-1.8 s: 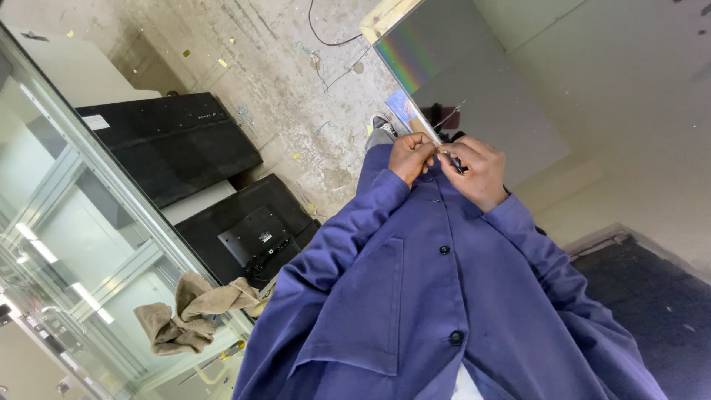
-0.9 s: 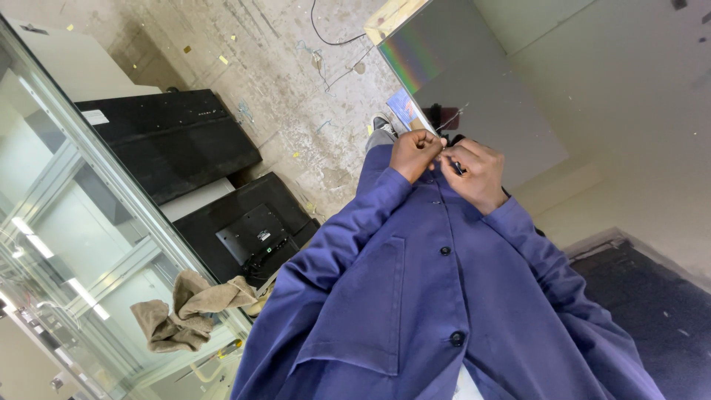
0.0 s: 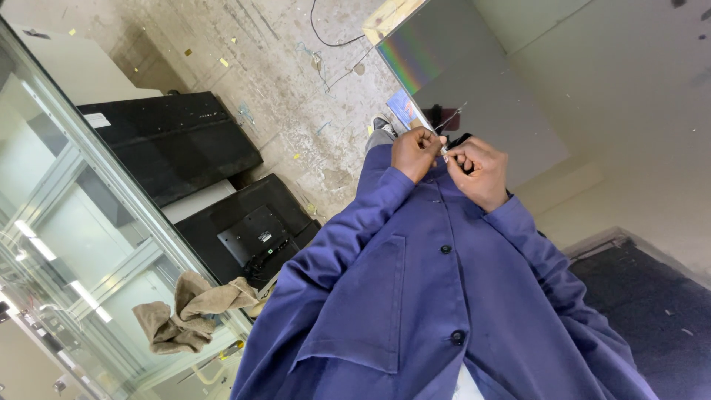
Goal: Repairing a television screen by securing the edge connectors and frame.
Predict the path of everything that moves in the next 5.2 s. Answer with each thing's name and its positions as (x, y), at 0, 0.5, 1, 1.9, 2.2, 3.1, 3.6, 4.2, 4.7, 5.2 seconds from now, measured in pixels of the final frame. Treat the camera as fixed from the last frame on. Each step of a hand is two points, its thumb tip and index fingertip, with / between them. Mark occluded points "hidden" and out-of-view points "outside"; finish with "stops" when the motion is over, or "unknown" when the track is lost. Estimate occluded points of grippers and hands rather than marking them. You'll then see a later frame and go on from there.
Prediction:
small black hand tool: (463, 164) (467, 163) (456, 158) (457, 155) (451, 152) (458, 151) (447, 148) (445, 158) (444, 165) (447, 164)
left hand: (440, 140)/(436, 146) (436, 142)/(439, 145) (436, 146)/(434, 150) (433, 142)/(434, 147) (433, 142)/(433, 151) (428, 136)/(430, 141) (429, 146)/(429, 153) (416, 139)/(421, 150) (429, 124)/(426, 127) (422, 117)/(425, 126)
right hand: (450, 155)/(446, 153) (451, 152)/(449, 149) (442, 144)/(442, 144) (444, 144)/(441, 144) (441, 137)/(438, 136) (441, 139)/(437, 136) (430, 135)/(430, 134) (428, 151)/(442, 162) stops

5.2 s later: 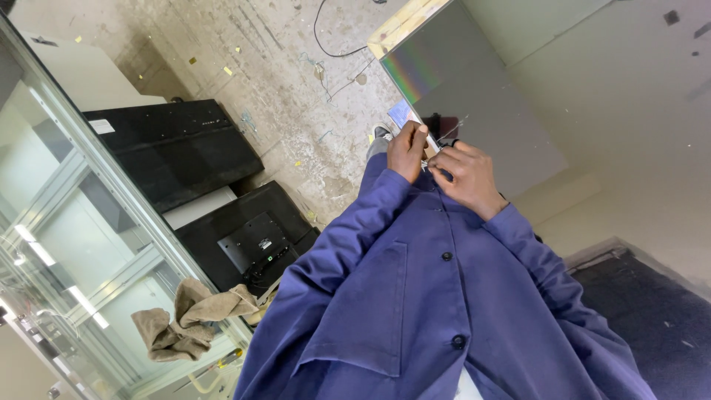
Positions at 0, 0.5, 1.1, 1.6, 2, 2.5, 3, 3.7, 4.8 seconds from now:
small black hand tool: (447, 174) (447, 174) (447, 175) (450, 171) (454, 158) (437, 147) (440, 149) (433, 142) (425, 134)
left hand: (422, 129)/(425, 137) (424, 131)/(428, 144) (427, 133)/(425, 142) (425, 135)/(426, 140) (424, 138)/(423, 143) (424, 143)/(424, 149) (423, 131)/(424, 134) (419, 145)/(421, 145) (415, 142)/(415, 146)
right hand: (429, 166)/(438, 170) (428, 167)/(434, 169) (426, 169)/(431, 171) (431, 165)/(434, 166) (438, 150)/(437, 143) (424, 134)/(425, 132) (423, 137)/(421, 137) (420, 131)/(417, 129) (414, 123)/(411, 123)

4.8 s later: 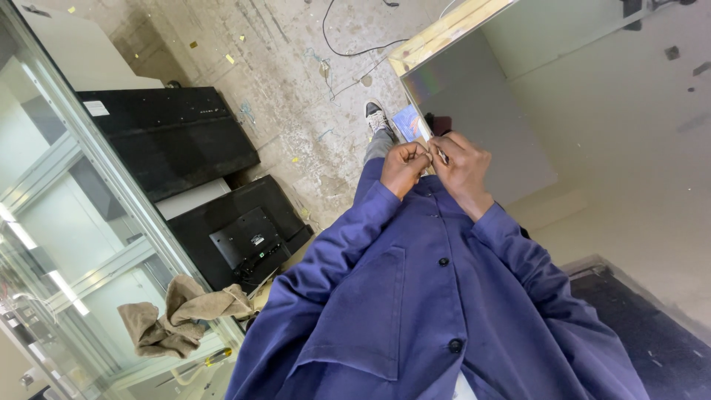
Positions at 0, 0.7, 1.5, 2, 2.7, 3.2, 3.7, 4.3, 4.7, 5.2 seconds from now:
small black hand tool: (442, 156) (450, 159) (457, 153) stops
left hand: (428, 160)/(428, 164) (431, 133)/(429, 138) (429, 132)/(429, 137) (422, 135)/(427, 145) (424, 129)/(430, 144) (428, 129)/(425, 138) (418, 134)/(421, 142) (426, 128)/(425, 136) (419, 124)/(427, 136) (425, 129)/(425, 138)
right hand: (432, 144)/(430, 144) (440, 146)/(437, 144) (446, 140)/(443, 137) stops

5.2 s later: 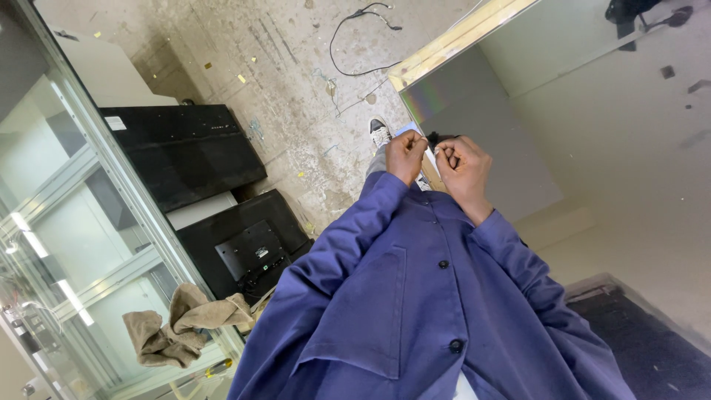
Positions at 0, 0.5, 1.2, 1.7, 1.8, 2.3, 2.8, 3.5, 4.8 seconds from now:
small black hand tool: (451, 160) (441, 158) (443, 158) (443, 152) (437, 150) (436, 149) (445, 149) (428, 132) (426, 130)
left hand: (423, 141)/(424, 149) (421, 145)/(421, 153) (417, 134)/(424, 144) (418, 142)/(419, 148) (419, 145)/(420, 152) (411, 146)/(417, 157) (416, 130)/(418, 138) (411, 145)/(416, 153) (405, 128)/(408, 134)
right hand: (440, 149)/(439, 148) (429, 142)/(426, 142) (429, 147)/(424, 145) (430, 141)/(426, 136) (424, 137)/(419, 135) (422, 138)/(416, 134) (426, 138)/(422, 133) (419, 125)/(414, 120) (413, 118)/(408, 117)

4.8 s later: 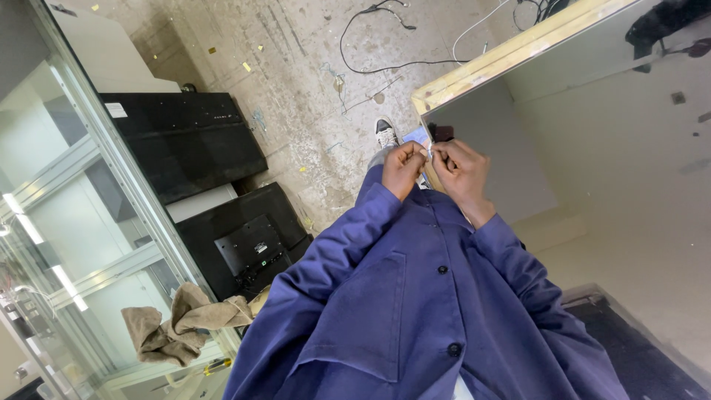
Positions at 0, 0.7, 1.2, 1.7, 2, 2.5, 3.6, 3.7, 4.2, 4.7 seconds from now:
small black hand tool: (449, 162) (448, 152) (444, 152) (450, 157) (444, 147) (430, 139) hidden hidden hidden hidden
left hand: (424, 153)/(427, 159) (424, 146)/(425, 155) (418, 152)/(421, 161) (425, 130)/(425, 140) (417, 138)/(417, 147) (411, 150)/(410, 158) (393, 115)/(384, 127) (386, 117)/(381, 123) (349, 148)/(349, 141) (328, 130)/(337, 137)
right hand: (436, 149)/(431, 148) (439, 143)/(434, 136) (428, 139)/(422, 135) (427, 145)/(426, 142) (431, 136)/(426, 126) (416, 121)/(414, 120) (378, 121)/(381, 144) (367, 108)/(361, 133) (341, 150)/(340, 148) (300, 182)/(299, 177)

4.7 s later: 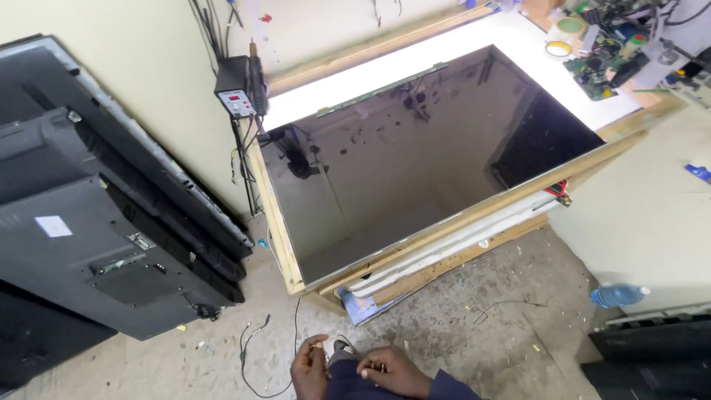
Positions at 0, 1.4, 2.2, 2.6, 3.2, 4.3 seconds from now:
left hand: (319, 345)/(326, 337) (309, 282)/(278, 262) (311, 288)/(282, 259) stops
right hand: (360, 370)/(357, 373) (325, 272)/(325, 285) stops

